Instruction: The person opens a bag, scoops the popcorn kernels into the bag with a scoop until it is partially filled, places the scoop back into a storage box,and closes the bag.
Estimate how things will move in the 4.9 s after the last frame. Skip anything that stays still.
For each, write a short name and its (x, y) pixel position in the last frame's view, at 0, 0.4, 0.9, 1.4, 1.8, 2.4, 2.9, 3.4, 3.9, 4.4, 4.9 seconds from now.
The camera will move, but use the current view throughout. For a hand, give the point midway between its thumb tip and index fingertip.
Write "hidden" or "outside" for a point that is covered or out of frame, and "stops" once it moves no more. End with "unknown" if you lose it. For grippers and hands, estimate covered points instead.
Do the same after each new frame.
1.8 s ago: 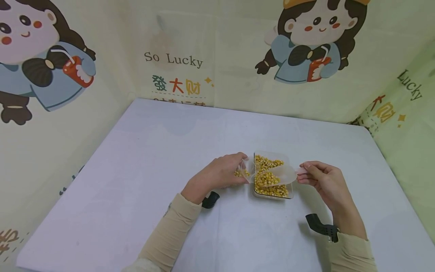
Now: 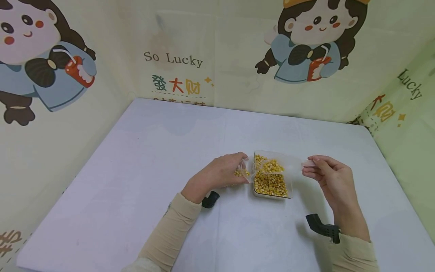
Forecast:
translucent plastic scoop: (283, 165) (276, 162) (268, 163) (270, 162) (280, 162) (288, 167) (289, 171) (285, 174) (283, 176) (281, 177) (278, 179)
right hand: (313, 158) (306, 157) (301, 156) (303, 156) (313, 156) (315, 159) (312, 162) (307, 165) (304, 166) (303, 167) (300, 170)

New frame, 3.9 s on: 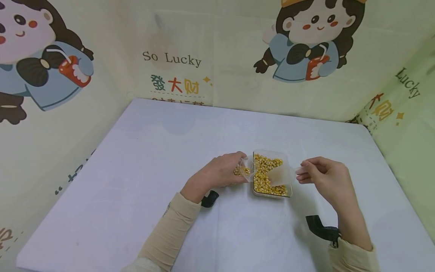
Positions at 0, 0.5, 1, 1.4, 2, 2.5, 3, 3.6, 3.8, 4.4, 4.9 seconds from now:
translucent plastic scoop: (282, 175) (281, 177) (277, 178) (277, 178) (277, 176) (278, 174) (280, 173) (283, 170) (284, 169) (275, 162) (267, 162)
right hand: (303, 165) (302, 167) (299, 169) (298, 169) (298, 167) (300, 165) (303, 164) (307, 163) (308, 161) (304, 155) (296, 155)

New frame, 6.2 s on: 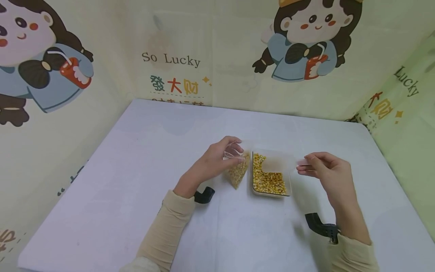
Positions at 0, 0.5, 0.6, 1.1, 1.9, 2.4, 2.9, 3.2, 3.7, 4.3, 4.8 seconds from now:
translucent plastic scoop: (280, 164) (278, 169) (280, 170) (280, 173) (280, 173) (280, 173) hidden hidden hidden hidden hidden
left hand: (243, 153) (241, 154) (242, 154) (237, 144) (237, 146) (228, 146) (228, 154) (226, 154) (228, 155) (233, 156) (235, 155)
right hand: (308, 158) (302, 163) (304, 162) (300, 157) (244, 178) (257, 158) (254, 158) (254, 159) (253, 159) (249, 158) (246, 157)

